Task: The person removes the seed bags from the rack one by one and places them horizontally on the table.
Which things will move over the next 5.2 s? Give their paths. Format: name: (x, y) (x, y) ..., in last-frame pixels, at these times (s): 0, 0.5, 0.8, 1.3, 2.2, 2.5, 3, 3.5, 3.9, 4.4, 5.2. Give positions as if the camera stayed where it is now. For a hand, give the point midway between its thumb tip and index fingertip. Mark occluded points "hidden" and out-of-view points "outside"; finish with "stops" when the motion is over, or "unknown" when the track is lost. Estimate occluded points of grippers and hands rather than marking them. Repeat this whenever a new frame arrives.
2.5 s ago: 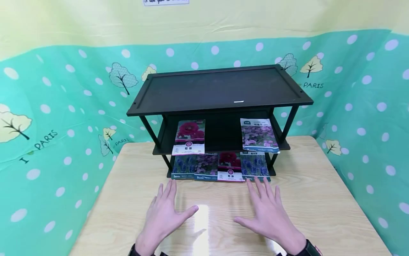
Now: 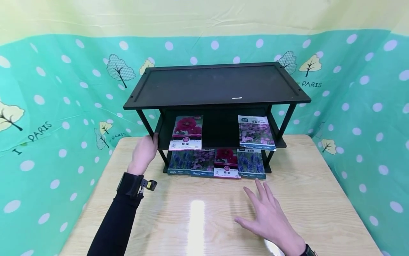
right hand: (242, 205) (246, 209) (263, 203) (284, 185) (287, 151) (285, 147) (281, 146) (275, 144) (275, 143) (274, 145) (279, 146)

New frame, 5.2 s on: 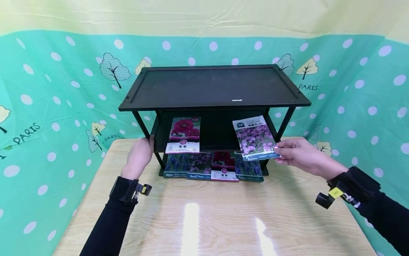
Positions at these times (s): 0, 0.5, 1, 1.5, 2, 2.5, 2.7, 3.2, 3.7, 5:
purple flower seed packet: (256, 138) (261, 139) (266, 144) (274, 158) (278, 172) (287, 181) (290, 185) (295, 191) (296, 197) (295, 195)
right hand: (278, 149) (282, 152) (289, 158) (297, 176) (302, 191) (310, 202) (313, 207) (320, 212) (321, 216) (318, 216)

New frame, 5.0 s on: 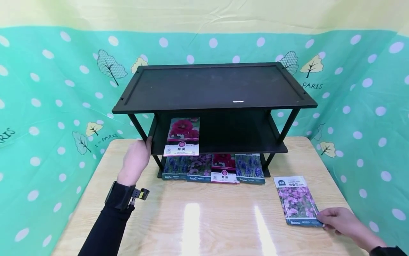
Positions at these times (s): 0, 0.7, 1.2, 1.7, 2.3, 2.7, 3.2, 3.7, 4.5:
right hand: (321, 220) (323, 219) (328, 217) (318, 207) (294, 192) (282, 181) (265, 175) (250, 172) (237, 166)

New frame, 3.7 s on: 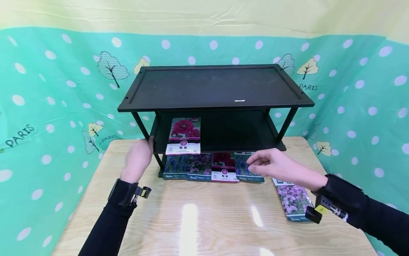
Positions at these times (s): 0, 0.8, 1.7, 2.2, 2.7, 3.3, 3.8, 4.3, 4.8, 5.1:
red flower seed packet: (184, 135) (184, 135) (184, 135) (184, 135) (184, 135) (185, 135) (185, 136) (187, 140) (187, 141) (189, 145)
right hand: (250, 169) (238, 163) (214, 159) (207, 157) (204, 154) (199, 153) (199, 153) (204, 153) (203, 154) (207, 157)

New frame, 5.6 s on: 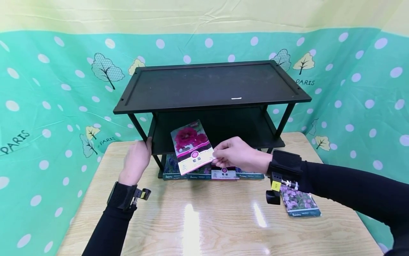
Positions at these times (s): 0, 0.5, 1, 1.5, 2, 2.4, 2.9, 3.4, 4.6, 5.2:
red flower seed packet: (192, 146) (203, 148) (214, 146) (215, 152) (225, 148) (234, 154) (246, 163) (256, 182) (266, 199) (270, 202)
right hand: (213, 156) (224, 155) (234, 156) (237, 164) (248, 164) (259, 170) (270, 181) (282, 200) (292, 221) (294, 226)

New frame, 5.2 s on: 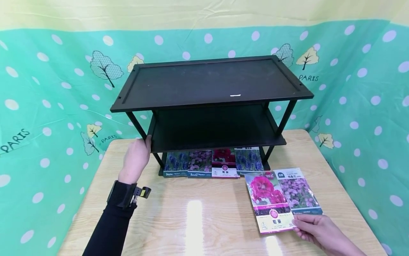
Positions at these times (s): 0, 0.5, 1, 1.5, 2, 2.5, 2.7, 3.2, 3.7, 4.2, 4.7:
right hand: (294, 226) (294, 230) (295, 229) (293, 220) (291, 214) (290, 213) (290, 214) (290, 214) (288, 210) (286, 202) (284, 200)

